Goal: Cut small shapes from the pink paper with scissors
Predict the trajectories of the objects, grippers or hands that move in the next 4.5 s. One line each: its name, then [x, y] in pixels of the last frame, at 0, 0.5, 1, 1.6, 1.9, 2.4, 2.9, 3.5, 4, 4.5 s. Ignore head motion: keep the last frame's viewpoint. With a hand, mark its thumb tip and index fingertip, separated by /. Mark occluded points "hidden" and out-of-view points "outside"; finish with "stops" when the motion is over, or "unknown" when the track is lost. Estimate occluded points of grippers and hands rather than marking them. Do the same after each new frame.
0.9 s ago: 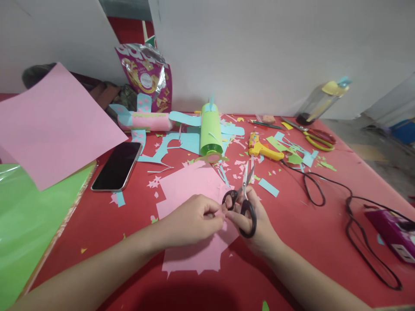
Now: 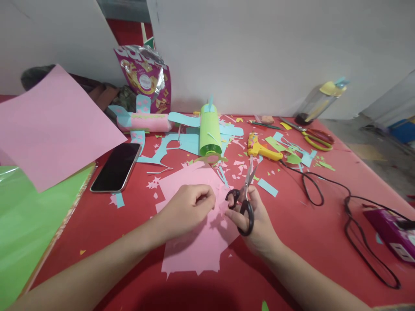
left hand: [211, 200]/[206, 211] [218, 212]/[213, 220] [218, 208]/[215, 220] [221, 210]/[217, 222] [225, 210]/[220, 219] [229, 205]/[219, 218] [229, 205]/[219, 218] [228, 204]/[216, 218] [226, 205]/[217, 218] [222, 205]/[218, 217]

